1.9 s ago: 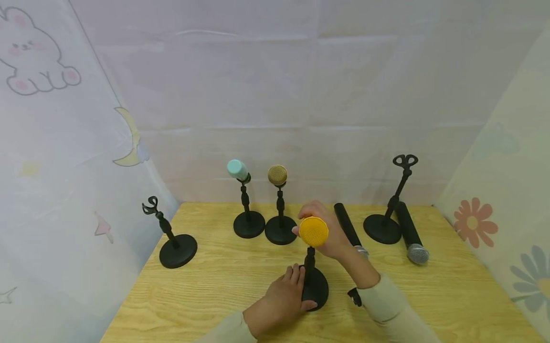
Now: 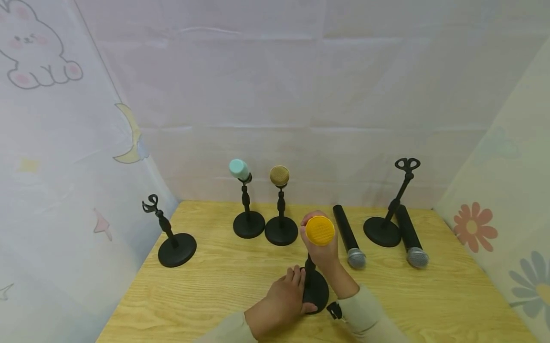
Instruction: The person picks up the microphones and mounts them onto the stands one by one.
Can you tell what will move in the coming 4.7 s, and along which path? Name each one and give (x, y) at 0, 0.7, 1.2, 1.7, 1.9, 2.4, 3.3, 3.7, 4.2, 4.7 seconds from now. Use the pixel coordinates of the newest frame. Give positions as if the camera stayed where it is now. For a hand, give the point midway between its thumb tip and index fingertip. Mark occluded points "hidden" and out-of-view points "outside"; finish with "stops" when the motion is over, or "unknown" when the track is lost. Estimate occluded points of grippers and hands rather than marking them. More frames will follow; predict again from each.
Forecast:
orange microphone: (321, 230) (321, 230) (320, 231) (320, 232) (320, 232) (320, 232) (318, 240) stops
right hand: (307, 226) (308, 230) (308, 232) (307, 230) (307, 230) (306, 233) (305, 238) (306, 238) (305, 237) (322, 243)

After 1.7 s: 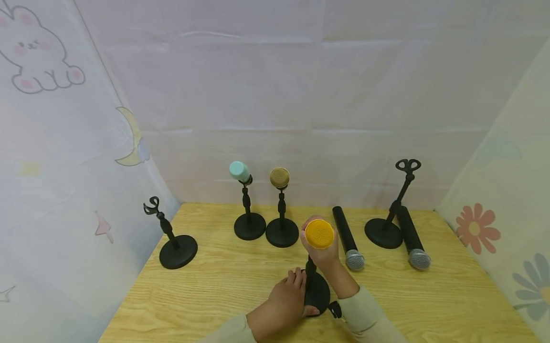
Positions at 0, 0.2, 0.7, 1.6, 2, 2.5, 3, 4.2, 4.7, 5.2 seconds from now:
orange microphone: (320, 233) (320, 233) (320, 234) (318, 242) stops
right hand: (307, 232) (307, 232) (307, 235) (305, 240) (306, 240) (306, 238) (322, 245) (312, 270) (313, 270) (325, 297)

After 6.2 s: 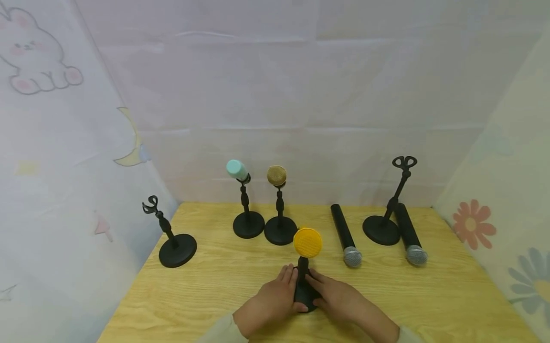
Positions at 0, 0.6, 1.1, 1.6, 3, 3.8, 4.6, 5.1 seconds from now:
orange microphone: (308, 241) (287, 239) (267, 236) (251, 231) (217, 213) (210, 203) (204, 192) hidden
black microphone stand: (302, 274) (287, 273) (271, 270) (259, 266) (231, 251) (224, 243) (216, 230) hidden
left hand: (309, 291) (294, 289) (279, 286) (266, 282) (238, 264) (230, 254) (225, 243) unknown
right hand: (315, 293) (298, 291) (283, 287) (271, 282) unknown

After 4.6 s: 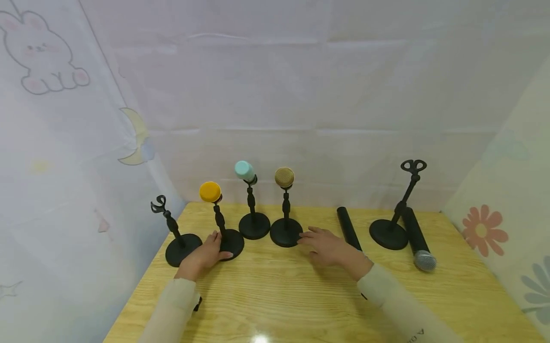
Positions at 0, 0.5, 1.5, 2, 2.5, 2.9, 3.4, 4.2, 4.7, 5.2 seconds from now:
orange microphone: (211, 192) hidden hidden (207, 175) stops
black microphone stand: (223, 231) hidden hidden (218, 214) stops
right hand: (310, 249) (347, 235) (362, 235) (355, 242) stops

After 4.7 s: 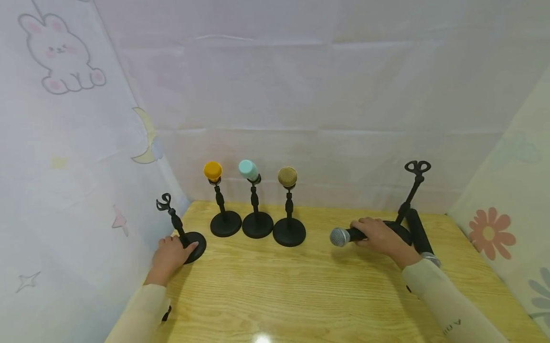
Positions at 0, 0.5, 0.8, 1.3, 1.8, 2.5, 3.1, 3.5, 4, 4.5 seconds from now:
black microphone with silver head: (359, 233) (359, 235) (358, 235) (358, 235) (361, 233) (360, 232) (359, 233) (358, 230) (355, 228) (350, 226)
black microphone stand: (181, 232) (181, 232) (182, 232) (185, 234) (189, 239) (201, 244) (217, 248) (230, 253) (243, 256) (256, 259)
left hand: (190, 245) (192, 245) (192, 245) (194, 246) (199, 251) (211, 258) (227, 265) (239, 270) (252, 273) (263, 276)
right hand: (360, 240) (359, 241) (359, 242) (358, 241) (360, 239) (359, 239) (359, 238) (358, 237) (354, 234) (350, 231)

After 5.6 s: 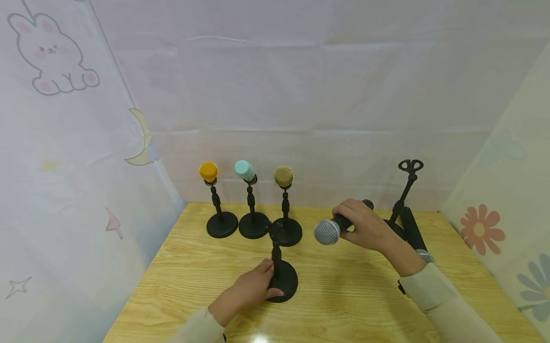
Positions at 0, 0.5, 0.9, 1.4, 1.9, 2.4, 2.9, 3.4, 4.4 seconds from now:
black microphone with silver head: (341, 223) (338, 221) (335, 219) (330, 217) (325, 212) stops
black microphone stand: hidden (288, 267) (297, 268) (305, 268) (311, 268) (313, 267) stops
right hand: (341, 227) (338, 224) (335, 221) (329, 218) (323, 213) (315, 215) (312, 216) (315, 214) (316, 220)

